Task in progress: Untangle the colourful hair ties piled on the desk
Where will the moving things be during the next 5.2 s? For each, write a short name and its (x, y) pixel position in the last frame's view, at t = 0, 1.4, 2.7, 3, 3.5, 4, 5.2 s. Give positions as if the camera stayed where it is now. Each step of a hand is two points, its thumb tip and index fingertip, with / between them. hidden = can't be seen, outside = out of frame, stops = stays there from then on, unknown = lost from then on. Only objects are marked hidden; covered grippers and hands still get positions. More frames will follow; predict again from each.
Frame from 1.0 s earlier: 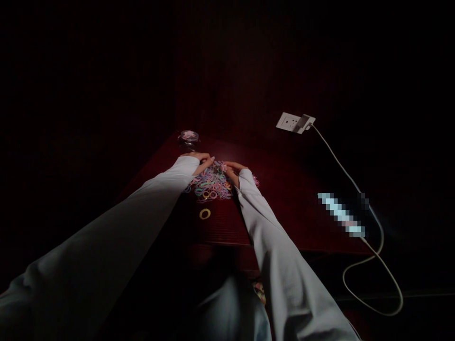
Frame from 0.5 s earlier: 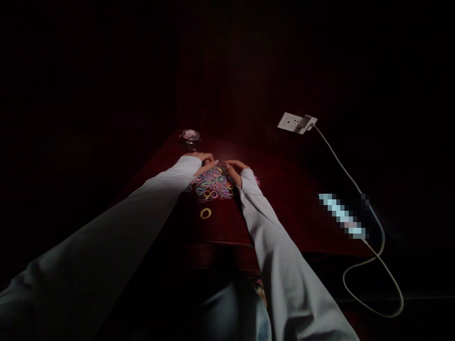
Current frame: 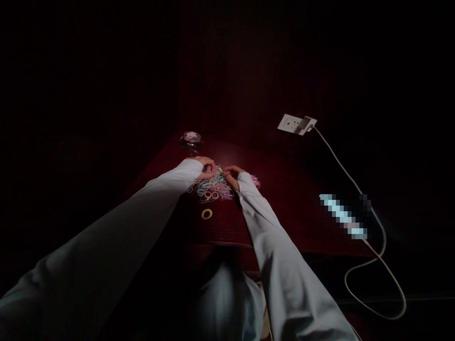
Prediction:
left hand: (214, 174)/(212, 172) (212, 169)/(211, 168) (218, 168)/(211, 167) stops
right hand: (220, 173)/(222, 172) (221, 173)/(221, 171) (216, 166)/(217, 167) (222, 161)/(222, 164) (218, 179)/(220, 178) (220, 172)/(221, 174) (222, 172)/(223, 174)

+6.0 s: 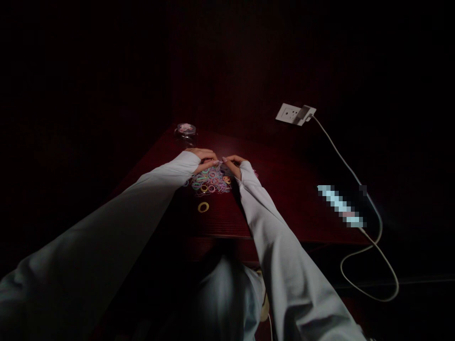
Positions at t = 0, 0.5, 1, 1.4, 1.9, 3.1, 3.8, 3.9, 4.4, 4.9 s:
thin pink hair tie: (221, 162) (221, 162) (222, 161) (222, 161) (222, 160) (227, 160) (247, 164) (249, 168) (249, 171) hidden
left hand: (216, 161)/(215, 165) (216, 161)/(215, 165) (215, 160)/(216, 164) (216, 160)/(215, 164) (215, 160)/(214, 163) (215, 160)/(213, 163) (214, 159)/(214, 162) (214, 159)/(215, 162) (213, 159)/(214, 162) (210, 152)/(209, 155)
right hand: (218, 154)/(223, 163) (217, 155)/(221, 166) (216, 154)/(220, 165) (218, 155)/(221, 164) (219, 155)/(222, 164) (233, 157)/(233, 163) (248, 157)/(248, 162) (252, 159)/(252, 164) (252, 160)/(252, 167) (242, 153)/(241, 160)

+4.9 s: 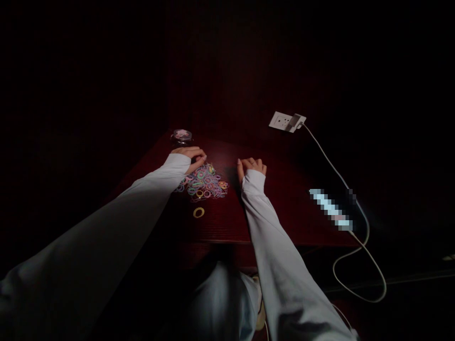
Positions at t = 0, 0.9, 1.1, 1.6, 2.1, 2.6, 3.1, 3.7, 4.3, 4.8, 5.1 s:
left hand: (205, 158)/(204, 160) (207, 176)/(208, 171) (205, 172)/(208, 167) (206, 166)/(208, 161) (201, 169)/(207, 164) (206, 169)/(207, 163) (205, 179)/(209, 173) (207, 168)/(207, 165) (205, 172)/(208, 167) (205, 168)/(208, 165) (208, 165)/(211, 165)
right hand: (236, 159)/(236, 166) (218, 170)/(218, 175) (217, 170)/(217, 176) (216, 172)/(215, 176) (217, 172)/(216, 176) (218, 171)/(216, 175) (216, 171)/(215, 175) (217, 172)/(215, 176) (213, 181)/(213, 177) (214, 175)/(216, 176) (214, 172)/(216, 174)

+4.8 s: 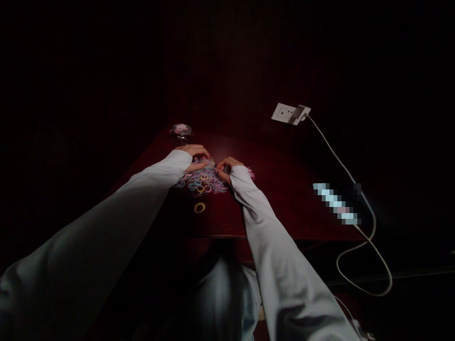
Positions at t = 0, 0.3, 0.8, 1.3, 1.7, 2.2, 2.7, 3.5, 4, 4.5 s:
right hand: (215, 170)/(217, 171) (215, 167)/(217, 169) (209, 162)/(216, 167) (212, 162)/(218, 168) (210, 165)/(216, 171) (219, 163)/(219, 165) (212, 168)/(209, 165) (208, 173)/(205, 169) (208, 172)/(207, 170) (213, 166)/(212, 165)

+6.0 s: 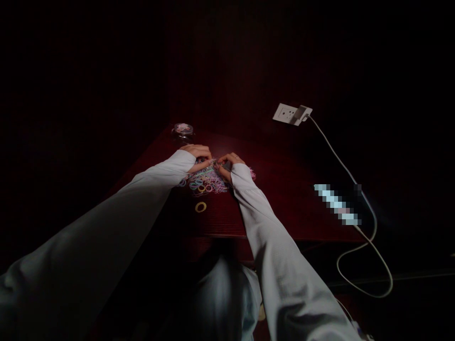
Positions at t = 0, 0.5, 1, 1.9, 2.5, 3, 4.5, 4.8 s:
thin pink hair tie: hidden (216, 160) (217, 160) (217, 161) (217, 161) (218, 161) (220, 160) (233, 161)
right hand: (215, 165)/(216, 164) (215, 158)/(216, 162) (216, 157)/(218, 163) (218, 158)/(220, 164) (218, 160)/(220, 165) (220, 160)/(221, 163) (220, 159)/(220, 164) (237, 158)/(238, 162)

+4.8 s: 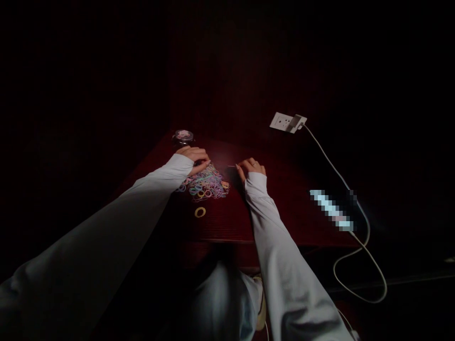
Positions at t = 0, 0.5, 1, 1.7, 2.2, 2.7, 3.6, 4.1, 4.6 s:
tangled bunch of colourful hair ties: (206, 184) (206, 184) (206, 184) (195, 182) (204, 182) stops
thin pink hair tie: (232, 167) (248, 176) hidden hidden hidden hidden hidden hidden hidden
large thick yellow hair tie: (200, 212) (200, 212) (200, 212) (196, 198) stops
left hand: (208, 161)/(206, 164) (206, 161)/(203, 164) (203, 158)/(201, 162) (190, 142)/(190, 152) (194, 155)/(189, 160) (204, 158)/(198, 162) (208, 179)/(213, 172) (210, 169)/(210, 166) (208, 171)/(209, 169)
right hand: (236, 164)/(237, 168) (249, 170)/(251, 177) (252, 166)/(252, 169) (190, 196)/(189, 171) (223, 163)/(223, 168) (220, 159)/(218, 168) (221, 157)/(220, 164) (223, 162)/(222, 167) (221, 166)/(218, 169)

